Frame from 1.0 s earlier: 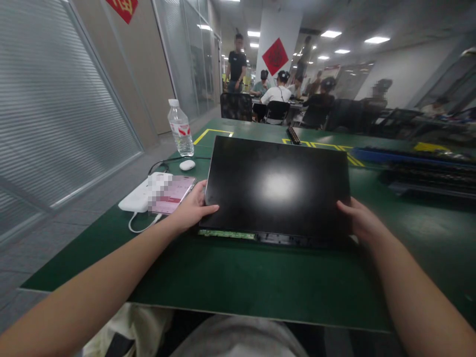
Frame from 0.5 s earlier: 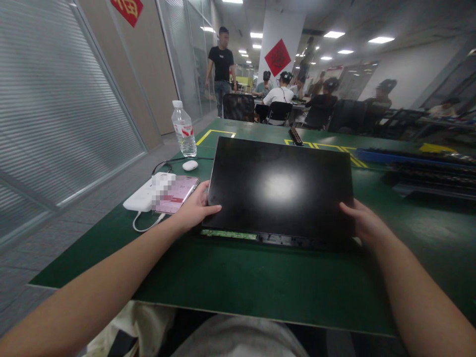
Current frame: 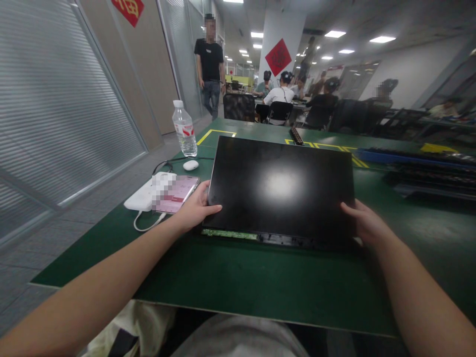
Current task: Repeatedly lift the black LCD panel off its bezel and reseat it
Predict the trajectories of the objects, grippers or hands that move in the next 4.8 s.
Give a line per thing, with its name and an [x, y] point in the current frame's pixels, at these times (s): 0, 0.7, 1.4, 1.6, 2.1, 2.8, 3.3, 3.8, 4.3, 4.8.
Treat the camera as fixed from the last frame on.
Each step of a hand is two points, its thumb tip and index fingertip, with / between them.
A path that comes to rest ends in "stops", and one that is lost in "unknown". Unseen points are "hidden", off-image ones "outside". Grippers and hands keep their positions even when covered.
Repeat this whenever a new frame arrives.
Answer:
black LCD panel: [282, 188] [282, 188] [283, 186] [283, 186] [283, 187] [283, 186] [283, 186] [280, 187] [275, 191] [269, 193]
left hand: [226, 209]/[219, 184] [226, 209]/[219, 184] [225, 209]/[219, 184] [226, 209]/[218, 184] [225, 208]/[218, 183] [226, 209]/[218, 183] [225, 209]/[218, 184] [226, 210]/[218, 184] [226, 208]/[219, 185] [220, 201]/[221, 184]
right hand: [336, 204]/[335, 198] [336, 204]/[335, 198] [341, 204]/[341, 197] [342, 204]/[345, 195] [343, 203]/[351, 191] [344, 203]/[351, 190] [344, 203]/[350, 189] [342, 203]/[346, 190] [347, 203]/[350, 192] [349, 202]/[350, 198]

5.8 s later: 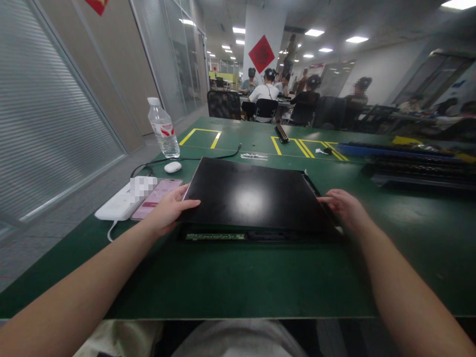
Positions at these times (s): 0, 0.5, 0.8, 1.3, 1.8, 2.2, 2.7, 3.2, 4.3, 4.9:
right hand: [327, 193]/[329, 195] [329, 193]/[331, 195] [328, 194]/[330, 196] [321, 198]/[324, 199] [317, 200]/[321, 202] [317, 201]/[320, 202] [317, 201]/[320, 202] [318, 201]/[320, 203] [321, 226]/[319, 204] [321, 230]/[318, 204]

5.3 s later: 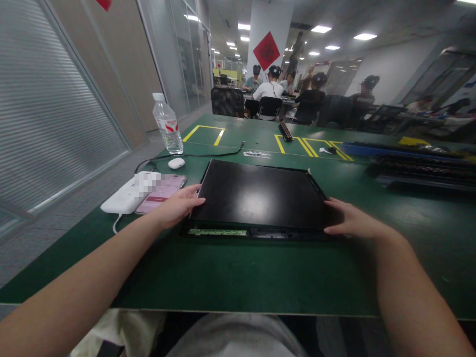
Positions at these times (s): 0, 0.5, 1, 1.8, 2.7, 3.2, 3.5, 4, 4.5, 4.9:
left hand: [210, 203]/[214, 187] [209, 197]/[212, 185] [208, 202]/[205, 192] [208, 205]/[206, 195] [207, 204]/[207, 191] [206, 217]/[214, 199] [202, 226]/[216, 207] [199, 223]/[215, 211] [203, 222]/[216, 211] [202, 204]/[207, 194]
right hand: [324, 228]/[321, 203] [324, 209]/[320, 205] [327, 210]/[322, 204] stops

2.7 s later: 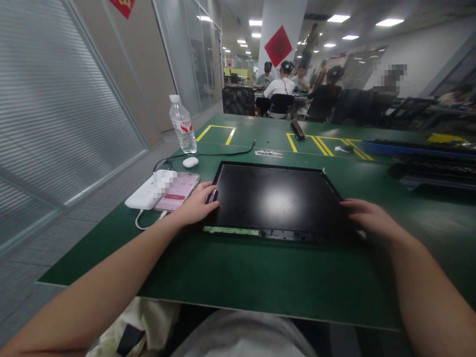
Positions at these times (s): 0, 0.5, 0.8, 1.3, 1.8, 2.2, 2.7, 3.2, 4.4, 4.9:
left hand: [219, 203]/[219, 190] [219, 215]/[226, 198] [215, 224]/[228, 206] [212, 221]/[228, 210] [216, 220]/[228, 210] [215, 202]/[219, 193] [211, 200]/[217, 192] [209, 202]/[219, 195] [210, 186]/[210, 184] [219, 194]/[216, 187]
right hand: [347, 215]/[337, 206] [346, 216]/[336, 208] [345, 215]/[335, 208] [345, 214]/[335, 208] [345, 215]/[334, 208] [346, 213]/[335, 204] [342, 209]/[334, 202] stops

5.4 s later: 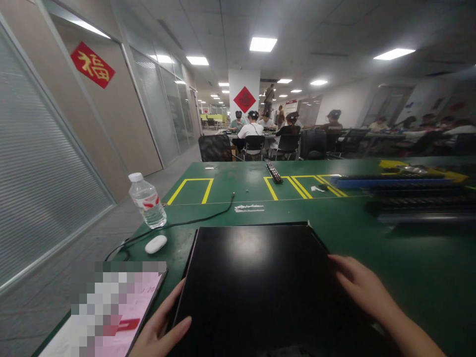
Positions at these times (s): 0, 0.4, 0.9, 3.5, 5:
black LCD panel: [260, 286] [261, 283] [260, 286] [392, 253] hidden
left hand: [190, 306]/[189, 280] [191, 307]/[188, 278] [192, 313]/[189, 277] outside [196, 337]/[206, 307]
right hand: [338, 271]/[326, 259] [337, 271]/[327, 259] [338, 269]/[329, 258] [405, 266]/[414, 265] unknown

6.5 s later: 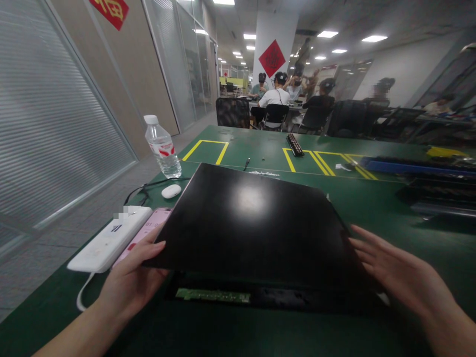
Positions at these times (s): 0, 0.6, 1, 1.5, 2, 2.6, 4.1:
black LCD panel: [257, 226] [250, 223] [260, 230] [262, 233] [264, 235] [267, 235] [269, 236]
left hand: [172, 239]/[163, 215] [175, 241]/[175, 211] [191, 241]/[192, 219] [198, 253]/[196, 221] [199, 249]/[198, 223] [197, 247]/[201, 224] [199, 249]/[197, 222]
right hand: [371, 243]/[351, 228] [374, 242]/[356, 228] [368, 239]/[364, 240] [371, 239]/[370, 245] unknown

